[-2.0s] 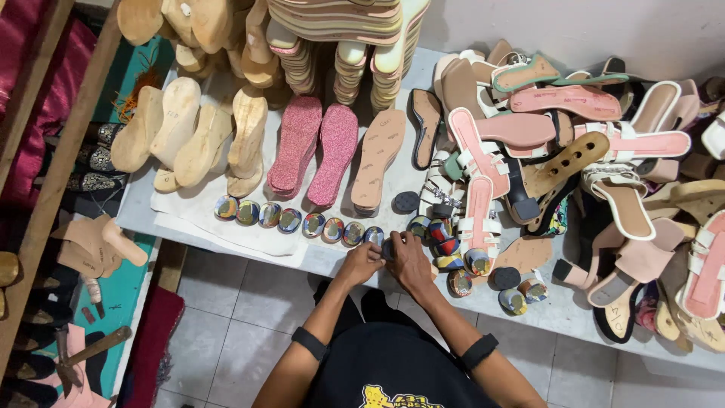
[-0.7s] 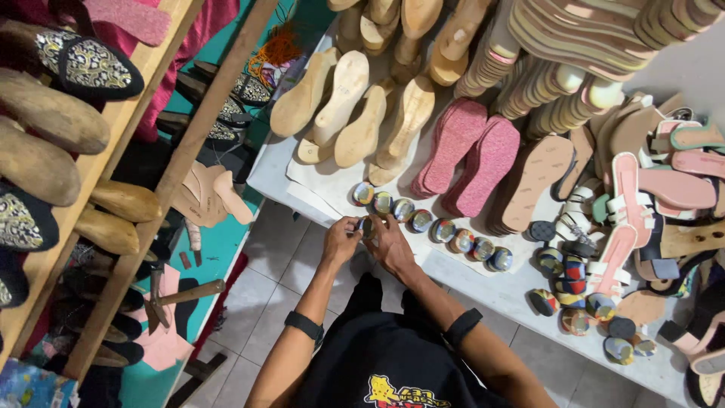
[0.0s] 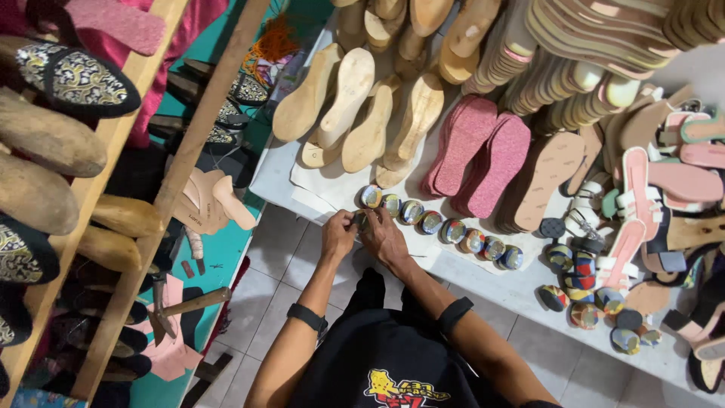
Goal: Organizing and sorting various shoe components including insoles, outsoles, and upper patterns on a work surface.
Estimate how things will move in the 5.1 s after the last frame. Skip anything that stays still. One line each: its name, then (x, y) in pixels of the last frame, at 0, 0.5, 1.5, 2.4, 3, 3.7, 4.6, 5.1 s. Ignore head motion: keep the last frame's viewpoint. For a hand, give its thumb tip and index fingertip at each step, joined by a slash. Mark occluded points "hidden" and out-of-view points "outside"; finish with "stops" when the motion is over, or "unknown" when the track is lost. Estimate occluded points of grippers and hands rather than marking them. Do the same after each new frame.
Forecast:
multicolored patterned shoe heel: (360, 219) (421, 256) (418, 262) stops
multicolored patterned shoe heel: (553, 298) (553, 298) (553, 298) (527, 290) (524, 291) (461, 281) (456, 285) (451, 280)
multicolored patterned shoe heel: (579, 281) (579, 281) (579, 281) (581, 282) (573, 276) (478, 295) (472, 289) (471, 286)
left hand: (355, 227)/(352, 219) (415, 257)/(408, 250) (489, 276)/(482, 273) (532, 289)/(522, 277) (528, 288)/(534, 280) (461, 300)/(475, 271) (456, 296)/(472, 275) (451, 299)/(465, 271)
right hand: (363, 234)/(366, 208) (421, 273)/(431, 245) (512, 305)/(521, 290) (579, 301)/(595, 291) (578, 277)/(603, 270) (475, 310)/(494, 284) (469, 302)/(485, 279) (477, 303)/(488, 279)

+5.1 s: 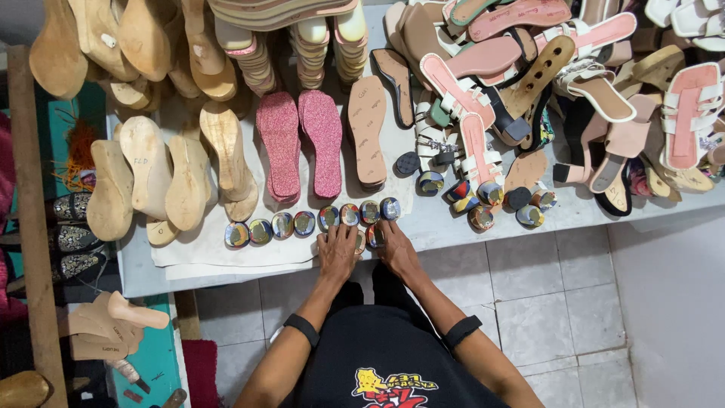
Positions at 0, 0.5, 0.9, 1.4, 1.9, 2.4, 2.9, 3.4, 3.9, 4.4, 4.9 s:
multicolored patterned shoe heel: (429, 182) (429, 182) (427, 182) (417, 187) (409, 205) (396, 232) (393, 232) (396, 230) stops
multicolored patterned shoe heel: (489, 194) (489, 194) (489, 194) (489, 194) (489, 194) (489, 194) (489, 194) (489, 194) (489, 194) (495, 193) (424, 189)
multicolored patterned shoe heel: (480, 218) (480, 218) (480, 218) (480, 218) (480, 218) (480, 218) (480, 218) (480, 218) (477, 219) (491, 220) (436, 204)
left hand: (361, 259)/(355, 229) (367, 260)/(356, 223) (414, 214)/(405, 200) (417, 194)/(409, 182) (417, 208)/(399, 197) (389, 238)/(380, 230) (389, 246)/(386, 227) (416, 233)/(410, 223) (479, 204)/(488, 194) (490, 201)/(494, 185) (434, 196)/(416, 172)
right hand: (382, 249)/(378, 223) (383, 251)/(381, 217) (425, 201)/(436, 180) (428, 191)/(430, 181) (416, 221)/(416, 196) (400, 248)/(403, 218) (395, 247)/(400, 218) (432, 234)/(440, 215) (474, 230)/(495, 209) (488, 224)/(504, 206) (429, 208)/(438, 187)

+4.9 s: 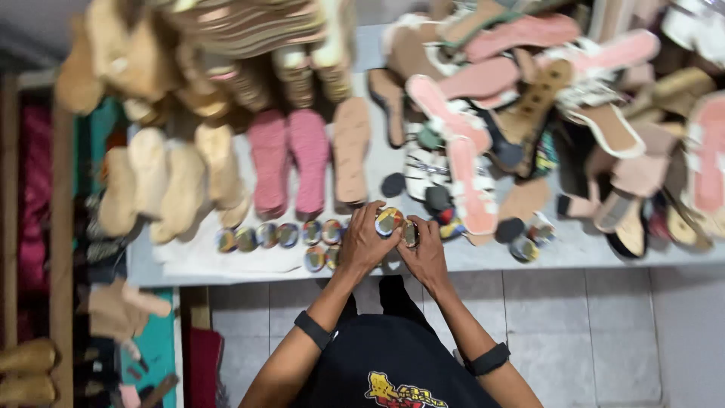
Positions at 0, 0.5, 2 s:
multicolored patterned shoe heel: (389, 221) (242, 248) (231, 244)
multicolored patterned shoe heel: (409, 232) (289, 241) (271, 238)
left hand: (399, 228)/(382, 202) (248, 248)/(231, 235) (230, 249)/(221, 239)
right hand: (397, 239)/(410, 216) (273, 257)/(269, 231) (257, 251)/(259, 224)

